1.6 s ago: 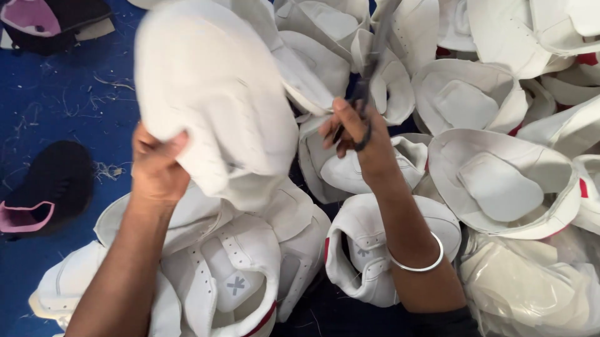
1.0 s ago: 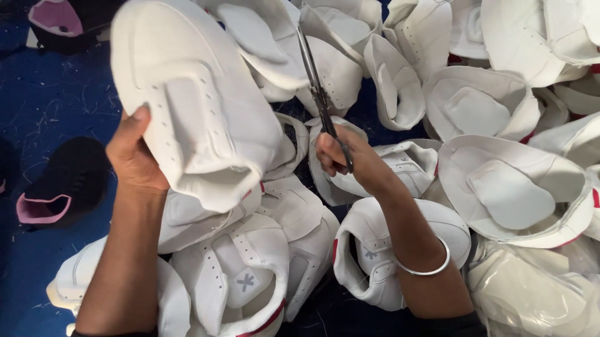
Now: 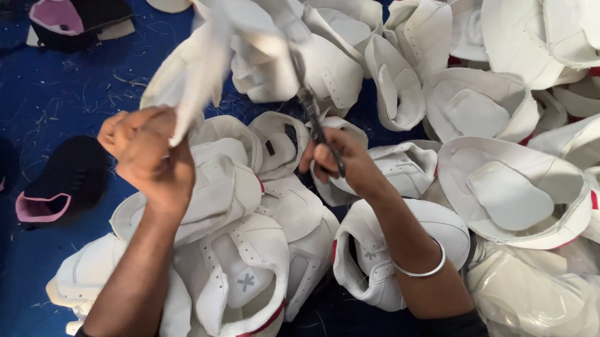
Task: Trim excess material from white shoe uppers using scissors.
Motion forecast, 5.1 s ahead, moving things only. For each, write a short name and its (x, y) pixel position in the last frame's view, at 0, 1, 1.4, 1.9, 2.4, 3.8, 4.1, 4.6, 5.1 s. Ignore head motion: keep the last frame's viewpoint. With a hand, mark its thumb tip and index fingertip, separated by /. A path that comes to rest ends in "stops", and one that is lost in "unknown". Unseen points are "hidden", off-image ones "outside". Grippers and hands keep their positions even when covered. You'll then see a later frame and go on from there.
white shoe upper: (192, 75) (190, 86) (169, 87) (174, 142) (217, 114) (248, 111) (233, 95) (231, 122) (195, 95)
black-handled scissors: (307, 103) (286, 135) (296, 133) (289, 151) (327, 93) (337, 97) (365, 98) (388, 86) (267, 142)
left hand: (183, 129)/(189, 121) (195, 137)/(178, 125) (168, 143)/(154, 120) (141, 172)/(138, 118) (195, 155)/(185, 129) (198, 128)/(192, 97) (203, 128)/(186, 91) (190, 121)/(184, 105) (160, 113)/(153, 96)
right hand: (323, 148)/(311, 158) (320, 155)/(297, 185) (324, 151)/(314, 181) (325, 168)/(318, 193) (344, 125)/(331, 150) (330, 128)/(307, 120) (338, 115)/(312, 121) (330, 114)/(335, 114) (280, 174)/(306, 161)

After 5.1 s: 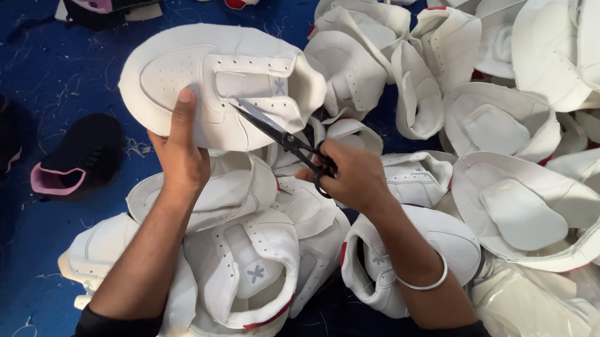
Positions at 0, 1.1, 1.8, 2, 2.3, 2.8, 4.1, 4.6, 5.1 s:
white shoe upper: (223, 87) (231, 88) (236, 94) (233, 92) (273, 98) (325, 86) (228, 71) (227, 71) (224, 71)
black-handled scissors: (289, 141) (292, 134) (291, 134) (292, 132) (369, 103) (410, 105) (293, 134) (299, 131) (299, 130)
left hand: (189, 103)/(181, 84) (214, 108)/(208, 95) (215, 112)/(211, 95) (210, 111)/(200, 93) (254, 163)/(256, 150) (271, 180)/(245, 90) (212, 102)/(221, 98) (209, 99)/(218, 93) (206, 99)/(214, 93)
right hand: (299, 175)/(326, 164) (296, 170)/(325, 162) (306, 163)/(324, 163) (306, 162)/(322, 163) (367, 147)/(327, 141) (345, 148)/(343, 110) (305, 159)/(333, 164) (301, 161)/(334, 162) (304, 157)/(340, 156)

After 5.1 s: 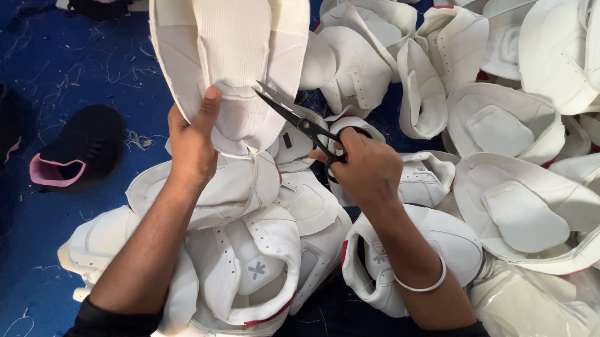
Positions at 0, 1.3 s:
white shoe upper: (231, 64) (266, 74)
black-handled scissors: (306, 125) (296, 133)
left hand: (212, 91)/(220, 86) (235, 100)/(245, 96)
right hand: (310, 153)/(346, 154) (309, 162)/(333, 161)

